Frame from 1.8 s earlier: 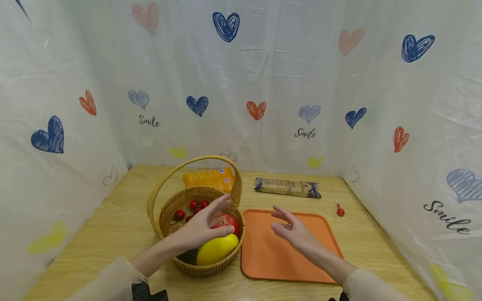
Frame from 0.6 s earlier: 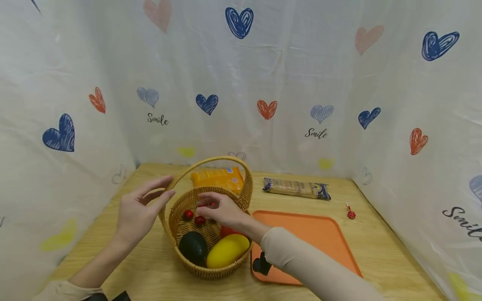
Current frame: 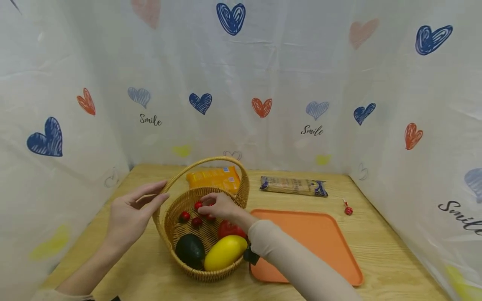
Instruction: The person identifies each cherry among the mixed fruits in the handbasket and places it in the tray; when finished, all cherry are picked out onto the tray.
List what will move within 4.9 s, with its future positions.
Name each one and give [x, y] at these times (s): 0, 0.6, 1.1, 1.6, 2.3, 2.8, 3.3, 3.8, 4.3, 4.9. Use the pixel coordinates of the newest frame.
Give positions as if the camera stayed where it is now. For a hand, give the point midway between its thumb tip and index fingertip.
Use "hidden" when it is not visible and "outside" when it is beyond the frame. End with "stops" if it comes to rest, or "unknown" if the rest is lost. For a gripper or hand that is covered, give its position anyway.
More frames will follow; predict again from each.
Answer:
red cherry: [197, 222] [197, 222] [197, 222] [197, 222] [185, 228] [184, 229] [185, 216] [215, 208] [268, 192] [264, 204]
right hand: [195, 208] [187, 219] [190, 206] [184, 218] [182, 230] [180, 230] [180, 218] [212, 206] [265, 190] [262, 203]

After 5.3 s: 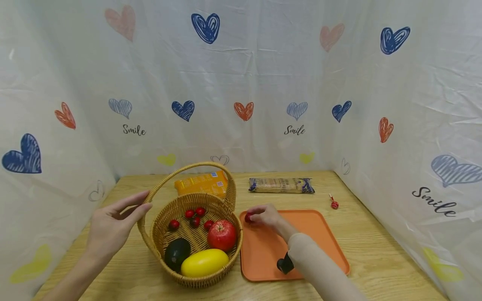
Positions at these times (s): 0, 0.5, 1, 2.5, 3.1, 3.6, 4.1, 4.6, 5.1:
right hand: [246, 218] [248, 221] [251, 209] [190, 201] [177, 195] [183, 201] [167, 211] [163, 227] [164, 225]

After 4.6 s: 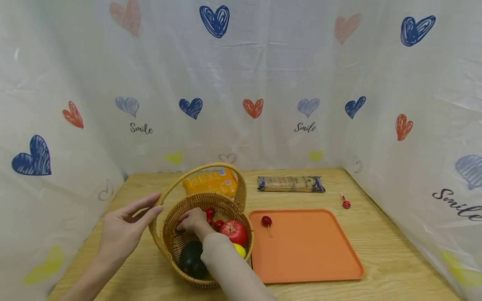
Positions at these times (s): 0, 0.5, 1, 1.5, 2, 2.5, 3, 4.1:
dark red cherry: [180, 229] [180, 227] [189, 217] [200, 219] [229, 212] [274, 198] [310, 199] [293, 220]
right hand: [173, 228] [173, 226] [181, 216] [192, 215] [222, 209] [269, 195] [305, 195] [288, 219]

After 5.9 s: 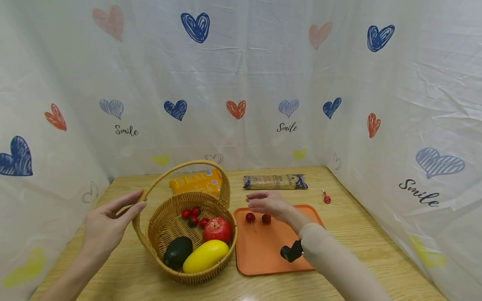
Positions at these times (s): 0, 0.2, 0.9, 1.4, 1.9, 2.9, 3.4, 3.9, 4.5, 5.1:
dark red cherry: [193, 221] [193, 221] [193, 221] [193, 221] [193, 221] [193, 221] [191, 226] [190, 232] [182, 215] [186, 209]
right hand: [246, 201] [230, 206] [200, 205] [185, 194] [186, 192] [183, 206] [179, 232] [186, 234] [177, 219] [183, 211]

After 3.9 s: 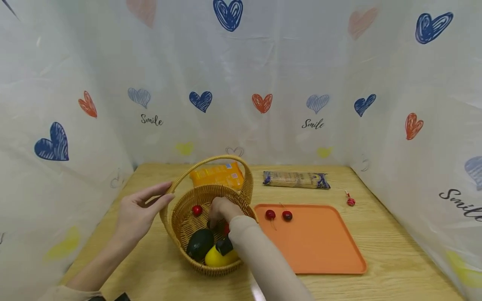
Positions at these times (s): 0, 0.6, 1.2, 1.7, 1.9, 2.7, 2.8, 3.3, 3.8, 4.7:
dark red cherry: [211, 225] [205, 208] [210, 203] [232, 205] [249, 204] [320, 195] [329, 195] [327, 206] [320, 216] [316, 224]
right hand: [207, 227] [199, 212] [206, 204] [228, 205] [244, 203] [316, 194] [323, 195] [323, 204] [315, 217] [316, 202]

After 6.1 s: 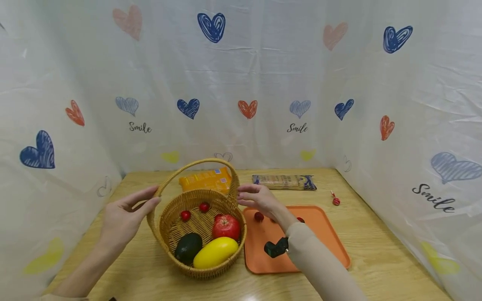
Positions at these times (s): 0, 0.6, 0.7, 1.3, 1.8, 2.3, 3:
right hand: [236, 193] [193, 196] [186, 195] [184, 194] [179, 199] [176, 218] [175, 213]

